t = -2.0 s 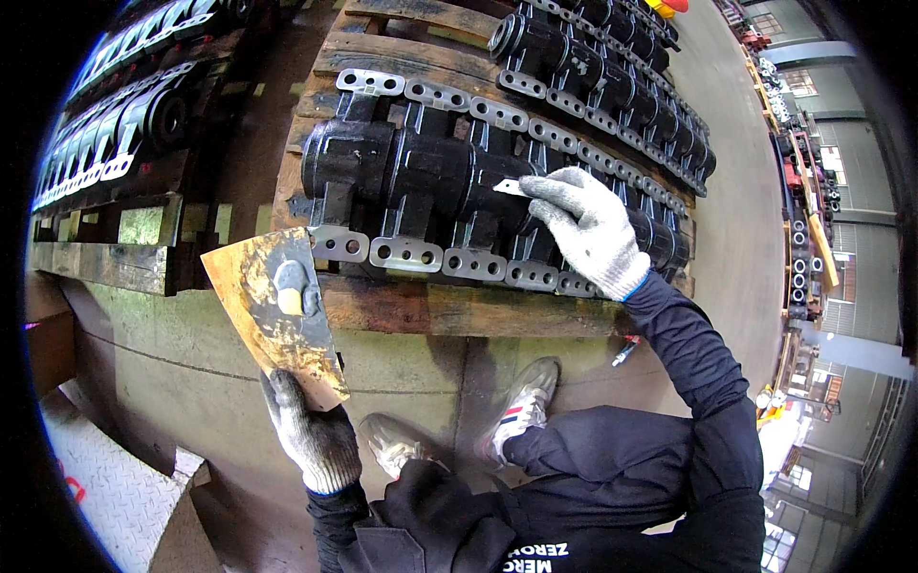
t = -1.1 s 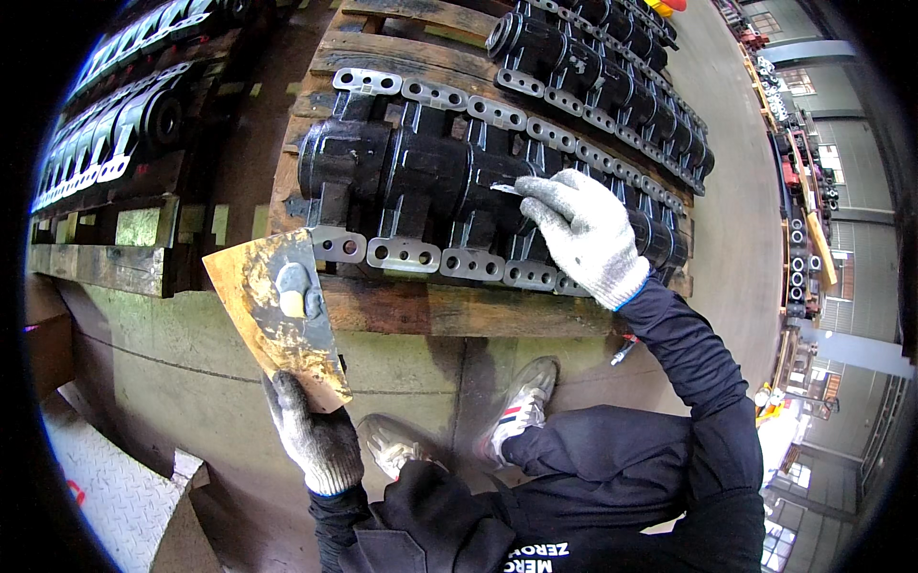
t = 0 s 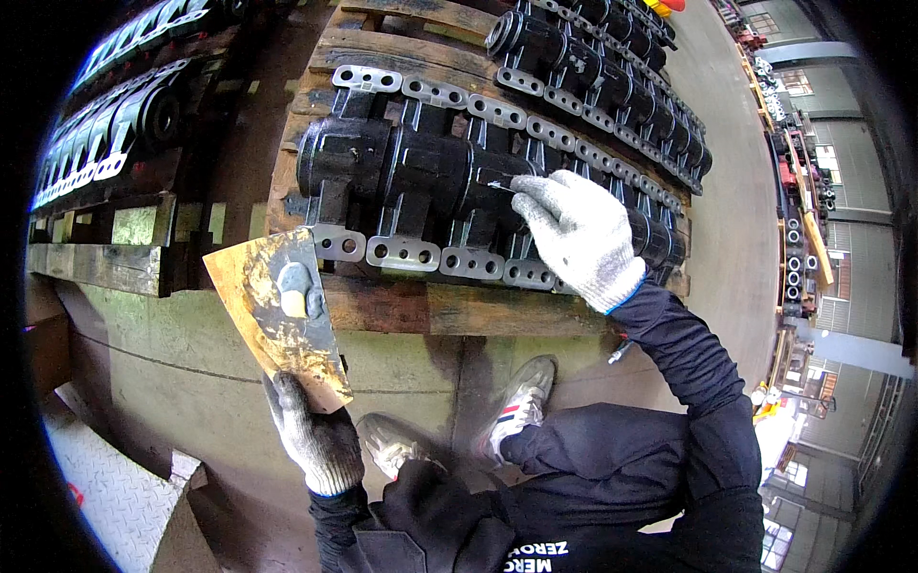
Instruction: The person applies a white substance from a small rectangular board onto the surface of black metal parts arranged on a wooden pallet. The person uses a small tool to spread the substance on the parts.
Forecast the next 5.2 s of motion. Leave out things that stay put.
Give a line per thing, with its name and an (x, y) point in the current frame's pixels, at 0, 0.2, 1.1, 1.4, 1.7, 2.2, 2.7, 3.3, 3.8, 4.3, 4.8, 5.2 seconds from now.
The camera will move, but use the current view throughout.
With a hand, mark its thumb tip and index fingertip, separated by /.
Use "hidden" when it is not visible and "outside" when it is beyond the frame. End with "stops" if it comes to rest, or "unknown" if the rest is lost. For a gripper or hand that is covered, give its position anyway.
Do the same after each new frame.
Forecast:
putty-covered mixing board: (283, 317) (282, 317) (283, 317) (285, 316) (292, 316) (332, 302) (327, 303) (296, 311) stops
small metal blade: (503, 188) (504, 186) (506, 190) (502, 189) (497, 208) (384, 287) (445, 278) (506, 187) stops
left hand: (274, 383)/(279, 351) (273, 384)/(279, 350) (278, 382)/(278, 351) (278, 381)/(279, 349) (280, 384)/(290, 351) (303, 354)/(331, 321) (298, 359)/(328, 329) (277, 370)/(301, 341) stops
right hand: (526, 203)/(527, 185) (524, 201)/(527, 186) (525, 203)/(528, 189) (524, 203)/(524, 190) (517, 224)/(516, 204) (427, 317)/(397, 286) (483, 289)/(461, 278) (526, 205)/(524, 183) stops

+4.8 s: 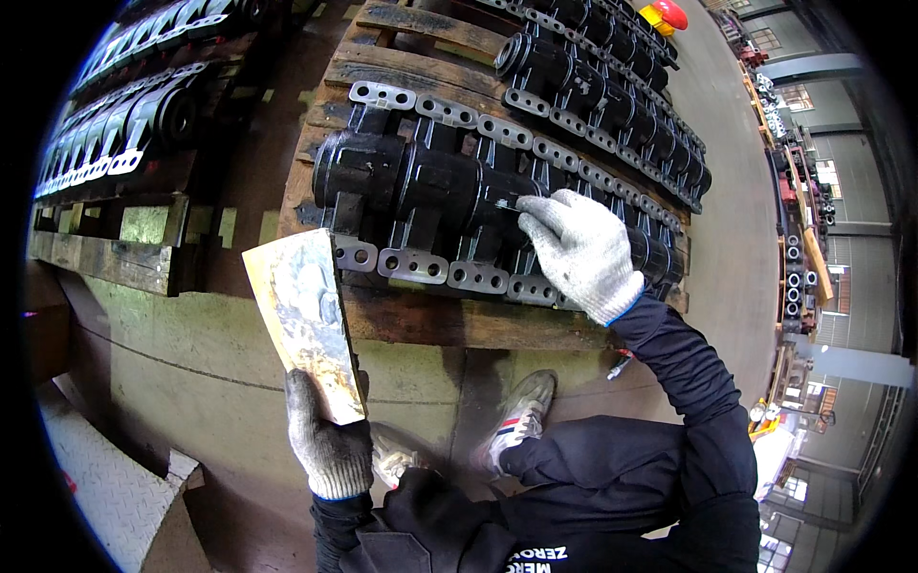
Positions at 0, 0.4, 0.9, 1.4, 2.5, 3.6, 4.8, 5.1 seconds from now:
putty-covered mixing board: (306, 321) (303, 322) (307, 322) (307, 321) (311, 321) (208, 263) (151, 475) (157, 492)
small metal blade: (512, 208) (512, 210) (517, 194) (513, 195) (543, 228) (731, 309) (693, 247) (694, 255)
left hand: (285, 377)/(308, 351) (285, 378)/(307, 350) (286, 379)/(307, 350) (287, 377)/(306, 350) (298, 374)/(312, 343) (203, 331)/(216, 300) (233, 512)/(174, 506) outside/(231, 530)
right hand: (529, 223)/(528, 205) (528, 226)/(528, 209) (535, 210)/(534, 194) (528, 214)/(531, 196) (564, 245)/(563, 229) (734, 335)/(738, 314) (700, 265)/(694, 254) (701, 271)/(695, 262)

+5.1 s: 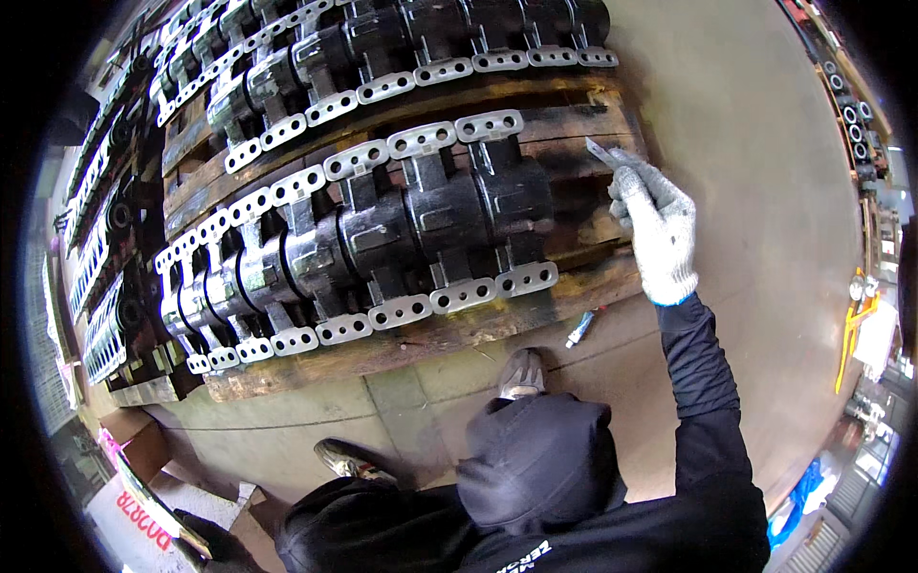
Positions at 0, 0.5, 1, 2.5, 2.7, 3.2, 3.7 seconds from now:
putty-covered mixing board: (143, 494) (126, 484) (137, 370) (128, 289) (113, 304) (113, 306) (108, 300)
small metal blade: (600, 152) (589, 201) (445, 151) (107, 262) (110, 262) (119, 279) (122, 290)
left hand: (175, 539)/(169, 508) (156, 525)/(146, 497) (137, 448)/(140, 417) (130, 347)/(143, 309) (117, 358)/(123, 322) (119, 363)/(122, 325) (116, 367)/(124, 324)
right hand: (620, 176)/(614, 159) (601, 225)/(601, 203) (455, 186)/(440, 151) (139, 278)/(114, 251) (143, 279)/(115, 255) (145, 296)/(127, 265) (144, 310)/(133, 280)

